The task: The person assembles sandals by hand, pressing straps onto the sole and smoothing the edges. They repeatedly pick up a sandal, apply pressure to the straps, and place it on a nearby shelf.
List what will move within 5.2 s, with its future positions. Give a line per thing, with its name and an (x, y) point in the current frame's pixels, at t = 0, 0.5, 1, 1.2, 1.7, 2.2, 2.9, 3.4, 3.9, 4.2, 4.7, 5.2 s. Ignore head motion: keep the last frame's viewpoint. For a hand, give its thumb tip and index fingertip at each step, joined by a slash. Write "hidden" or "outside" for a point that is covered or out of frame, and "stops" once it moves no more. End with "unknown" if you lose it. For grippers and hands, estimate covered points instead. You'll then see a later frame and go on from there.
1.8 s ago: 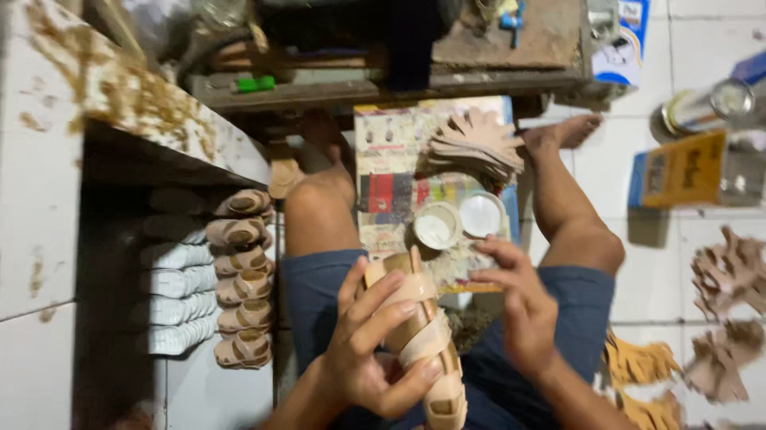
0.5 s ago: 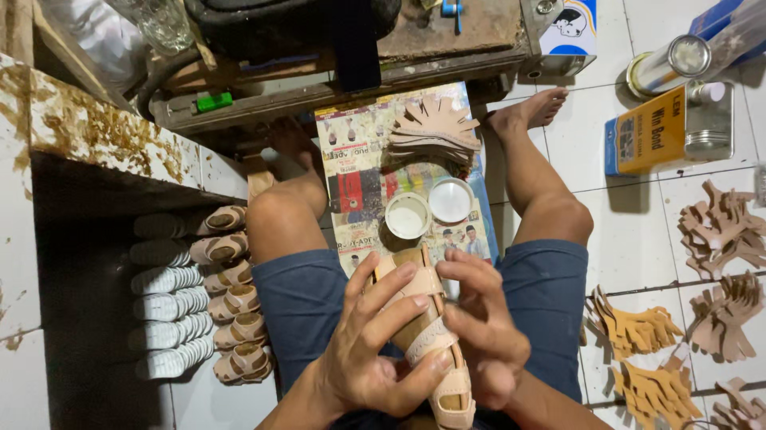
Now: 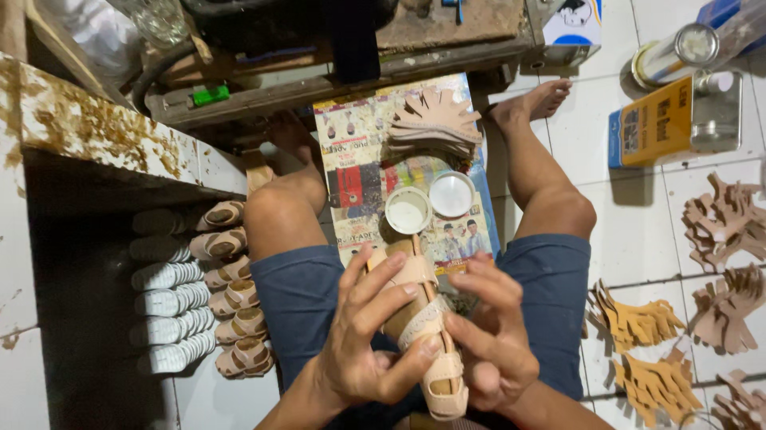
beige strapped sandal on a last: (424, 328) (423, 323) (426, 314) (426, 306) (428, 303) (357, 279) (404, 286) (438, 312) (437, 308) (441, 321) (441, 337) (448, 341)
left hand: (432, 339)/(433, 348) (434, 336)/(438, 338) (434, 323)/(436, 325) (428, 316)/(434, 310) (421, 312)/(439, 298) (379, 295)/(342, 262) (414, 303)/(394, 263) (441, 343)/(424, 265) (457, 360)/(436, 260) (458, 365)/(447, 274) (452, 362)/(455, 286) (455, 329)/(464, 287)
right hand: (493, 382)/(446, 322) (507, 382)/(453, 322) (516, 399)/(455, 331) (503, 373)/(450, 322) (512, 373)/(456, 310) (403, 251)/(407, 214) (490, 361)/(426, 300) (494, 337)/(444, 290) (500, 343)/(458, 290) (485, 327)/(458, 286) (511, 356)/(465, 299) (525, 367)/(478, 308)

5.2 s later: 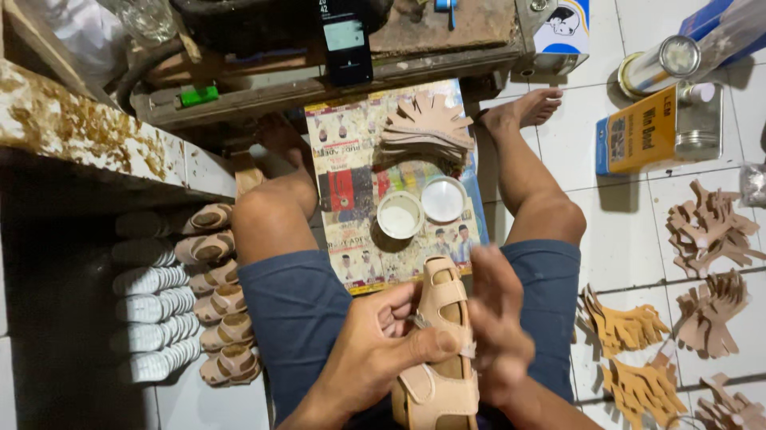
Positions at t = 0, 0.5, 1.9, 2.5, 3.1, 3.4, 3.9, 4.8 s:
beige strapped sandal on a last: (440, 349) (428, 330) (427, 327) (438, 337) (365, 315) (348, 304) (404, 319) (417, 341)
left hand: (448, 337)/(457, 294) (428, 297)/(439, 283) (417, 278)/(448, 292) (428, 308)/(445, 286) (344, 294)/(368, 273) (319, 278)/(348, 264) (395, 286)/(409, 252) (417, 320)/(422, 266)
right hand: (518, 375)/(471, 315) (500, 377)/(447, 324) outside/(451, 358) (516, 415)/(455, 343) (386, 240)/(390, 212) (428, 246)/(434, 243) (487, 354)/(421, 314) (495, 395)/(439, 324)

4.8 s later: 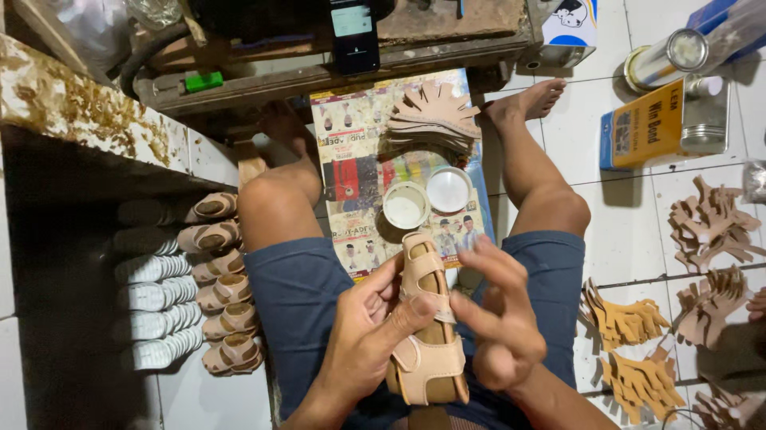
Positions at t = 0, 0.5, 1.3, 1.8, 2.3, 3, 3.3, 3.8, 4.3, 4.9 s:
beige strapped sandal on a last: (426, 325) (435, 336) (454, 337) (460, 329) (469, 332) (473, 332) (463, 327) (458, 326) (442, 312) (339, 290)
left hand: (427, 304)/(430, 252) (440, 323)/(435, 258) (473, 374)/(441, 263) (476, 393)/(458, 266) (468, 377)/(458, 279) (454, 345)/(469, 324) (455, 344)/(470, 327) (432, 350)/(457, 310) (430, 336)/(437, 304) (282, 261)/(354, 247)
right hand: (505, 377)/(447, 309) (525, 395)/(464, 322) (539, 371)/(482, 307) (550, 374)/(490, 316) (554, 395)/(494, 331) (564, 405)/(501, 334) (574, 386)/(490, 318) (553, 392)/(493, 342) (593, 310)/(491, 287) (421, 245)/(426, 220)

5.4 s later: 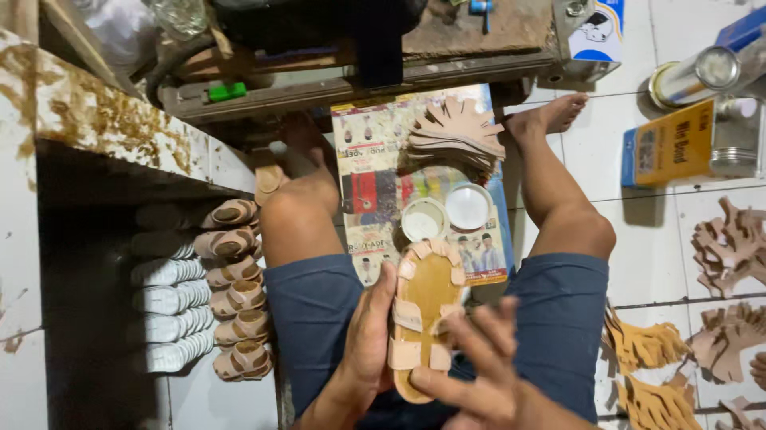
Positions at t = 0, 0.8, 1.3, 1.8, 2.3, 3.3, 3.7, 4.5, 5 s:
beige strapped sandal on a last: (426, 318) (420, 336) (365, 303) (272, 329) outside outside stops
left hand: (386, 269)/(440, 274) (381, 284)/(425, 288) (307, 282)/(360, 259) (178, 418)/(227, 308) outside outside outside (303, 263)/(293, 240) (198, 233)/(208, 241)
right hand: (459, 403)/(424, 331) (434, 411)/(417, 303) outside/(381, 362) (335, 418)/(332, 263) outside outside (177, 282)/(159, 190) (451, 284)/(457, 237) (481, 262)/(489, 225)

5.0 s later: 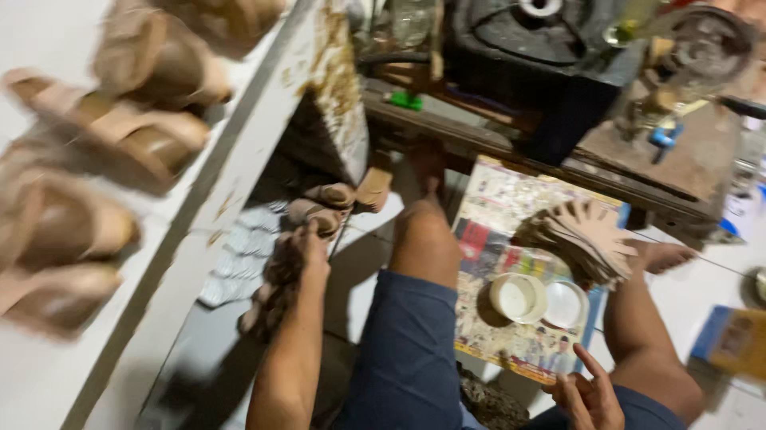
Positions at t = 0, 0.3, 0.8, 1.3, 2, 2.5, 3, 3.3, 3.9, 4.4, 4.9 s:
beige strapped sandal on a last: (311, 217) (318, 218) (338, 255) (520, 421) outside outside outside outside outside outside outside
left hand: (313, 201)/(311, 210) (322, 194)/(323, 193) (316, 247)/(347, 221) outside outside outside outside outside outside outside outside
right hand: (558, 363)/(579, 332) (532, 361)/(549, 328) (512, 316)/(530, 291) outside/(615, 405) outside outside outside outside outside outside outside

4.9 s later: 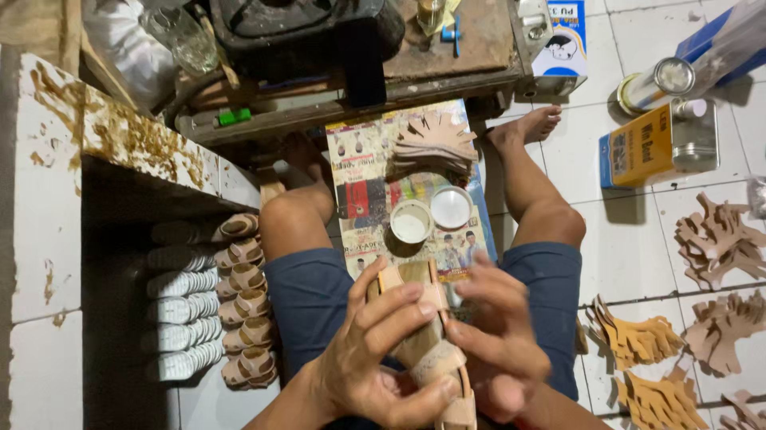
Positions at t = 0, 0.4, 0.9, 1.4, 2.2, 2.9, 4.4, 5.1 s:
beige strapped sandal on a last: (426, 342) (425, 329) (433, 328) (398, 296) (392, 288) (428, 306) (436, 302) (443, 335)
left hand: (453, 383)/(447, 390) (444, 353)/(441, 365) (444, 349)/(444, 357) (407, 312)/(394, 295) (399, 305)/(387, 283) (434, 322)/(420, 272) (450, 345)/(432, 255) (456, 352)/(459, 291)
right hand: (523, 404)/(450, 339) (514, 411)/(458, 337) (528, 398)/(466, 339) (444, 276)/(437, 260) (493, 327)/(439, 288) (493, 341)/(461, 304) (496, 364)/(460, 301) (500, 346)/(462, 290)

